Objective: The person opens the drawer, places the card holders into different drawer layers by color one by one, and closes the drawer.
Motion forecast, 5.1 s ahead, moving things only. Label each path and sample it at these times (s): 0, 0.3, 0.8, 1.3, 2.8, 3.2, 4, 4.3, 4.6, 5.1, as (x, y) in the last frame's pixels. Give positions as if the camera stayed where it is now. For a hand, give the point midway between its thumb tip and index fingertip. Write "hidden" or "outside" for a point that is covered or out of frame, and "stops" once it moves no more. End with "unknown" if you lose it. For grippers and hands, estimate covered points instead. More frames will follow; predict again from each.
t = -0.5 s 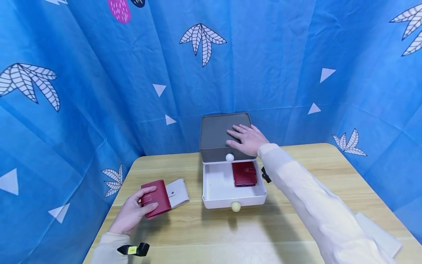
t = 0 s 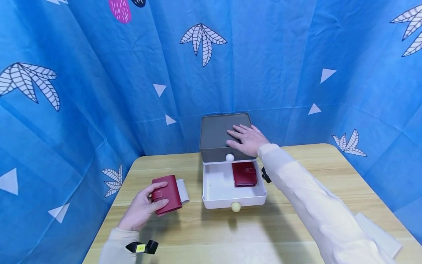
red card holder: (167, 194) (173, 193) (183, 188) (194, 185) (212, 179) (215, 179) (222, 181) (224, 182) stops
left hand: (165, 192) (171, 190) (182, 186) (194, 183) (214, 180) (216, 179) (225, 183) stops

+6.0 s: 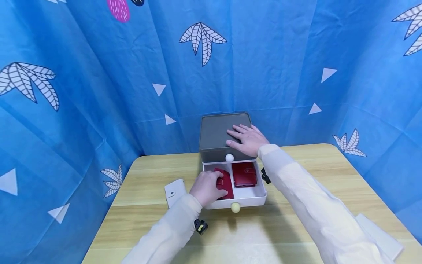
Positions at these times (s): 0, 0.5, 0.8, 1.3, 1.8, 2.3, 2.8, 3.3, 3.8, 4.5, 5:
left hand: (223, 186) (221, 186) (219, 186) (216, 185) (217, 185) (216, 192) (216, 202) (228, 213) (234, 212) stops

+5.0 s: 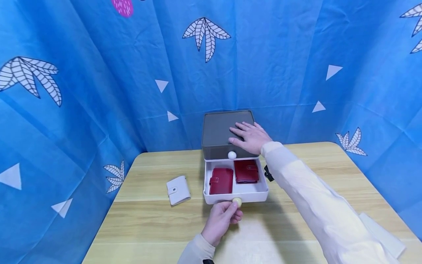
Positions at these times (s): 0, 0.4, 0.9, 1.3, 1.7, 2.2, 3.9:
white drawer with yellow knob: (235, 185) (235, 183) (234, 180) (235, 178) (234, 175) (233, 172) (232, 164)
left hand: (238, 207) (237, 203) (236, 198) (236, 194) (236, 189) (234, 181) (232, 171)

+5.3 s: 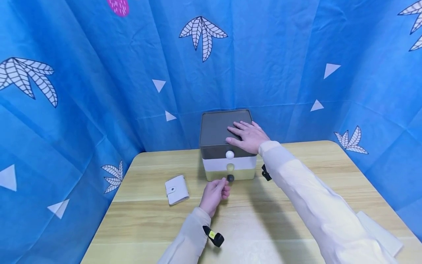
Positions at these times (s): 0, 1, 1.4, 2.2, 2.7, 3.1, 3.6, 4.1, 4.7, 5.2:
yellow drawer with gray knob: (231, 175) (231, 175) (229, 175) (229, 175) (229, 175) (229, 175) (230, 177) (230, 181) (231, 184) (232, 186)
left hand: (224, 182) (227, 179) (229, 178) (230, 179) (230, 180) (230, 180) (231, 183) (231, 188) (232, 194) (232, 200)

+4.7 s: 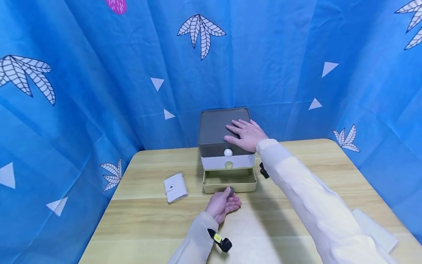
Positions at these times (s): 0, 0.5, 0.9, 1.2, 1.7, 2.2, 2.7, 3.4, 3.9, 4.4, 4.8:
yellow drawer with gray knob: (229, 181) (230, 184) (232, 185) (231, 186) stops
left hand: (231, 192) (231, 197) (233, 201) (234, 202) (233, 203) (233, 203) (234, 205) (234, 208) (234, 208) (233, 209) (226, 211)

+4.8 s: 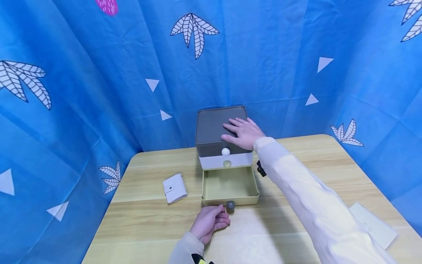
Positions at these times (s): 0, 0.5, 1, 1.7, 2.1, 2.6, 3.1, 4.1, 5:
left hand: (223, 209) (205, 212) (178, 199) (160, 189) (166, 183) (172, 183) (174, 184) (174, 183) (177, 186)

